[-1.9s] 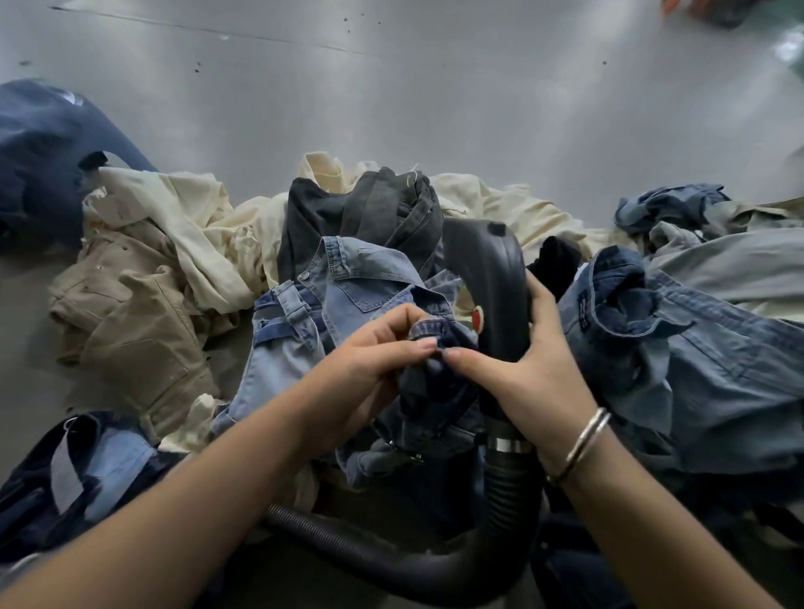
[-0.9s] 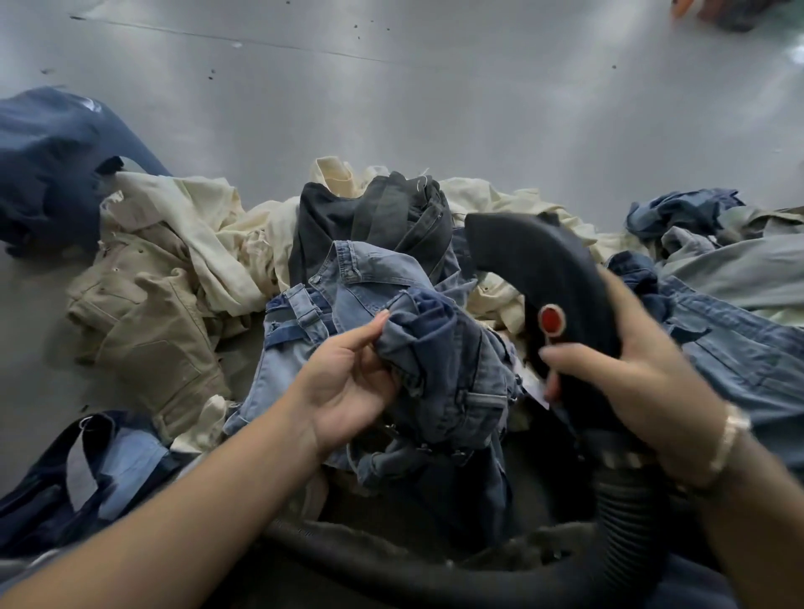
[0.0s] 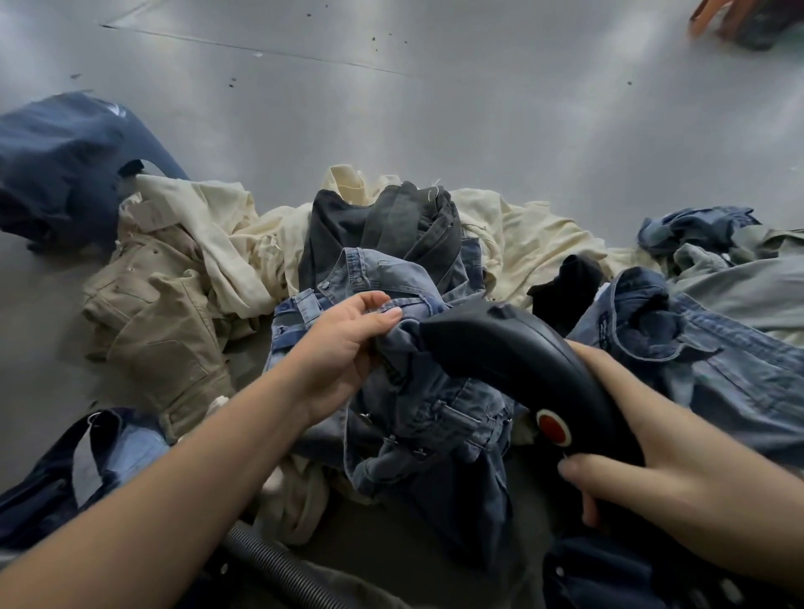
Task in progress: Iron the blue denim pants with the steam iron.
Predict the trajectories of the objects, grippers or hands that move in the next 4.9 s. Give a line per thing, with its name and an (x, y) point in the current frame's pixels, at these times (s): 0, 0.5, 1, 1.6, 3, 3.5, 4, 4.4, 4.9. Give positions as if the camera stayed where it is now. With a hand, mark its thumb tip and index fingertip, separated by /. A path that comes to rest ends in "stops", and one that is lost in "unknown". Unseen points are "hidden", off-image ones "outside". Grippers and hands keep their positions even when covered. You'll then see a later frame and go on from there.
black handheld steam iron with hose: (546, 377) (543, 363) (543, 342) (499, 320) (464, 319) (482, 296) (487, 289) (495, 304) (475, 315)
blue denim pants with straps: (427, 408) (419, 402) (424, 399) (427, 382) (403, 377) (412, 362) (417, 358) (425, 345) (412, 354)
left hand: (402, 311)/(396, 298) (395, 309)/(389, 296) (393, 323)/(393, 310) (439, 348)/(444, 316) (415, 329)/(449, 344) unknown
right hand: (557, 460)/(538, 340) (538, 440)/(524, 334) (524, 414)/(512, 315) (458, 370)/(499, 285) (430, 387)/(463, 275) (442, 365)/(491, 252) (452, 351)/(497, 246) (425, 357)/(497, 263) (433, 363)/(471, 288)

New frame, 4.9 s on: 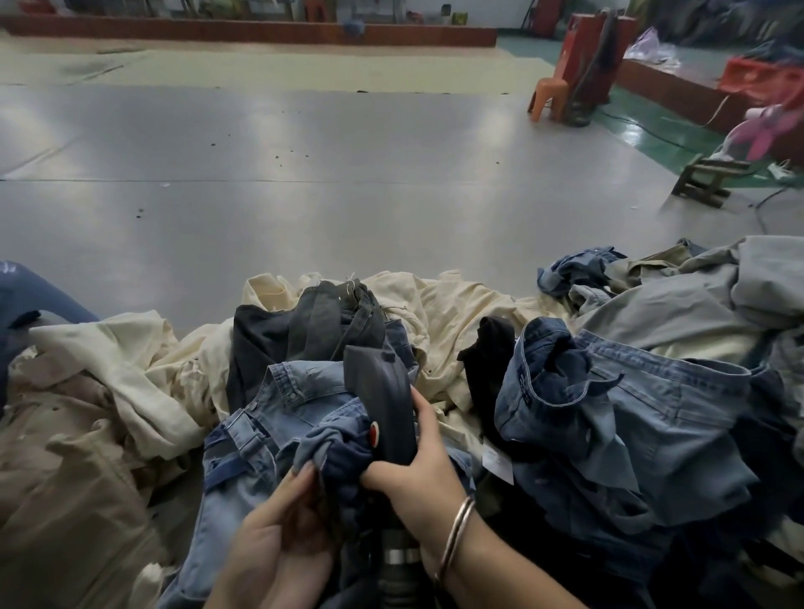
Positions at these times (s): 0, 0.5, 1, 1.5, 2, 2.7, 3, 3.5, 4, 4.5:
black handheld steam iron with hose: (389, 414) (435, 386) (408, 442) (402, 433) (378, 450) (375, 444) (373, 458) (374, 447) (434, 399) (447, 399)
blue denim pants with straps: (337, 471) (354, 494) (348, 488) (348, 481) (327, 492) (328, 488) (320, 489) (329, 490) (326, 440) (337, 451)
left hand: (327, 465)/(351, 450) (317, 454)/(303, 404) (323, 449)/(309, 410) (330, 468)/(319, 431) (317, 459)/(303, 421) (311, 455)/(296, 420) (305, 454)/(290, 421) (307, 472)/(298, 434) (260, 325)/(269, 287) (411, 522)/(408, 444)
right hand: (361, 473)/(379, 391) (411, 457)/(411, 353) (404, 522)/(382, 391) (393, 507)/(375, 384) (378, 521)/(360, 401) (364, 510)/(360, 388) (348, 522)/(354, 403) (353, 498)/(354, 389) (419, 438)/(427, 378) (435, 443)/(437, 424)

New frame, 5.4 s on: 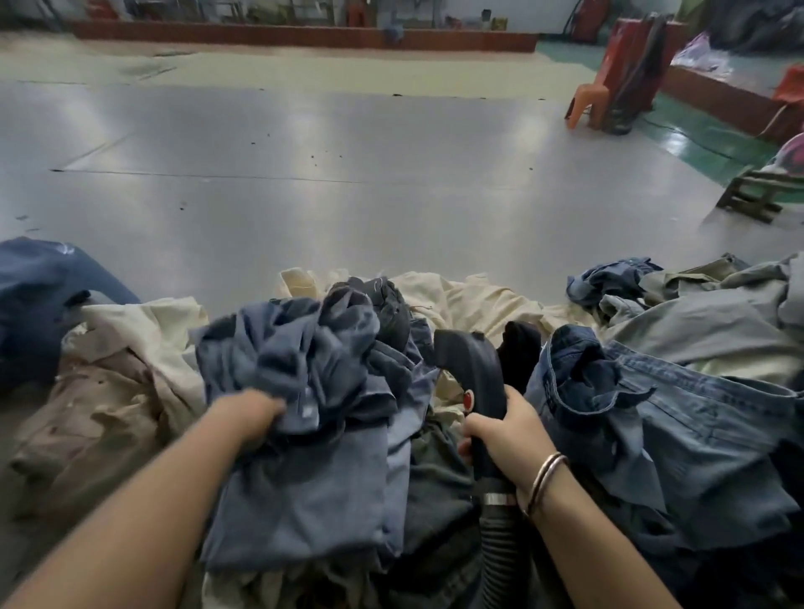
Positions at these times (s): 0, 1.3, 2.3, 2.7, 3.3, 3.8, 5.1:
black handheld steam iron with hose: (481, 380) (424, 419) (429, 440) (414, 419) (458, 377) (486, 364) (491, 352)
blue denim pants with straps: (308, 370) (291, 449) (264, 480) (276, 495) (286, 477) (323, 474) (326, 500)
left hand: (266, 428)/(284, 407) (311, 402)/(301, 406) (301, 540)/(314, 485) outside/(399, 562) (323, 534)/(350, 463) (323, 478)/(314, 455) (391, 499)/(379, 480)
right hand: (459, 423)/(463, 403) (410, 464)/(413, 439) (416, 504)/(419, 462) (401, 476)/(400, 439) (437, 433)/(441, 399) (460, 433)/(468, 401) (454, 417)/(469, 382)

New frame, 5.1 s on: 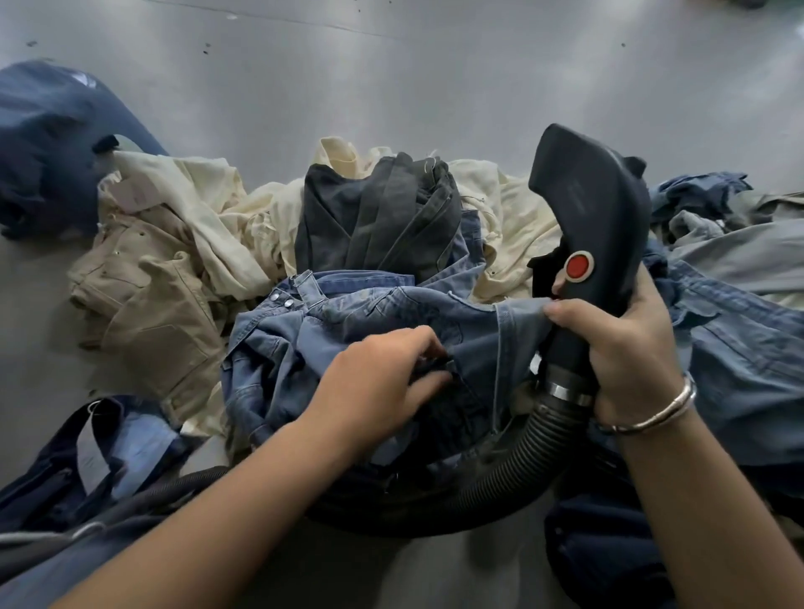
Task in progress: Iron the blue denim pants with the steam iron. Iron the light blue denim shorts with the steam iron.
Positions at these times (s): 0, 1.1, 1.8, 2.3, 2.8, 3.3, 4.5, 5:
black handheld steam iron with hose: (605, 232) (532, 370) (585, 316) (504, 342) (725, 217) outside (477, 267) (562, 198)
blue denim pants with straps: (389, 364) (378, 385) (370, 401) (381, 415) (545, 354) (789, 262) (674, 328) (705, 319)
left hand: (452, 373)/(440, 354) (387, 296)/(407, 334) (468, 424)/(464, 439) (365, 385)/(318, 366) unknown
right hand: (538, 302)/(569, 265) (547, 470)/(496, 362) (550, 374)/(561, 339) (477, 399)/(481, 362) unknown

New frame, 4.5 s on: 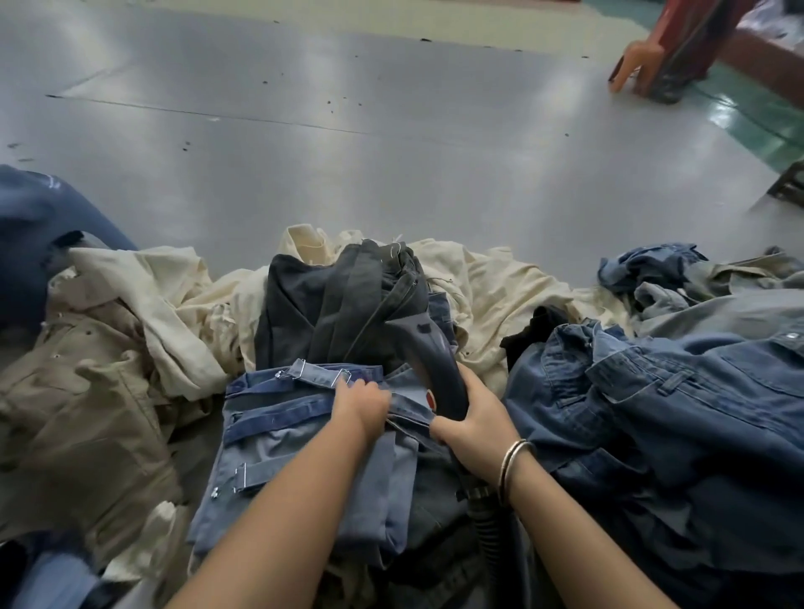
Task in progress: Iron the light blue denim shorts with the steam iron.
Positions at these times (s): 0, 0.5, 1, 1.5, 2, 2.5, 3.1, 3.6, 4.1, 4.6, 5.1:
black handheld steam iron with hose: (440, 374) (518, 304) (429, 382) (450, 400) (484, 435) (456, 416) (535, 439) (513, 463) (482, 406) (589, 346) (620, 417)
blue denim pants with straps: (660, 421) (695, 423) (720, 506) stops
light blue denim shorts: (308, 465) (308, 465) (326, 465) (327, 459) (333, 467) (319, 419) (367, 432) (378, 446) (382, 475) (393, 446) (395, 469)
left hand: (376, 404)/(380, 390) (488, 351)/(492, 335) (336, 422)/(318, 397) (337, 478)/(342, 464) (323, 417)/(327, 361) (310, 300)/(318, 293) (320, 431)/(332, 414) (351, 442)/(348, 445) (399, 393)/(419, 413) (256, 400)/(266, 378) (271, 485)/(252, 485)
right hand: (428, 423)/(425, 382) (484, 352)/(504, 305) (423, 432)/(422, 391) (437, 460)/(436, 405) (466, 510)/(462, 432) (439, 495)/(439, 414) (512, 511)/(513, 449) (490, 523)/(495, 466) (454, 475)/(477, 394) (537, 399)/(577, 349) (574, 463)/(621, 405)

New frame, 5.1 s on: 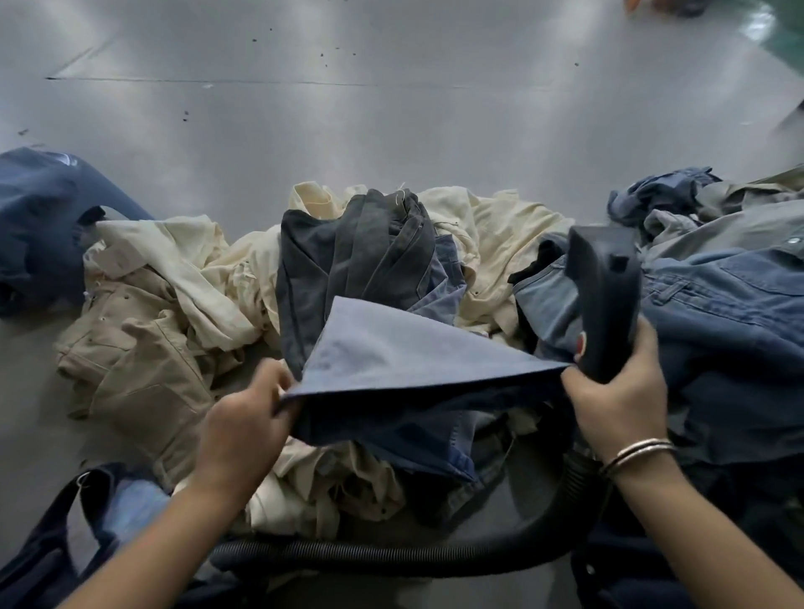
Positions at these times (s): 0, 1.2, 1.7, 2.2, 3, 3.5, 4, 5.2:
black handheld steam iron with hose: (607, 314) (572, 318) (563, 334) (528, 334) (507, 323) (483, 381) (478, 380) (452, 348)
light blue denim shorts: (408, 377) (410, 401) (403, 411) (386, 390) (394, 399) (390, 411) (373, 401) (373, 398)
left hand: (303, 396)/(287, 392) (338, 403)/(339, 418) (274, 335)/(342, 361) (353, 348)/(373, 305) (370, 371)/(391, 330) (386, 380)/(405, 311) (297, 279)/(368, 277) (296, 289)/(352, 275)
right hand: (565, 358)/(608, 304) (543, 378)/(549, 348) (542, 382)/(549, 357) (521, 421)/(514, 364) (494, 402)/(486, 328) (500, 474)/(456, 387) (495, 476)/(443, 382) (462, 450)/(425, 353)

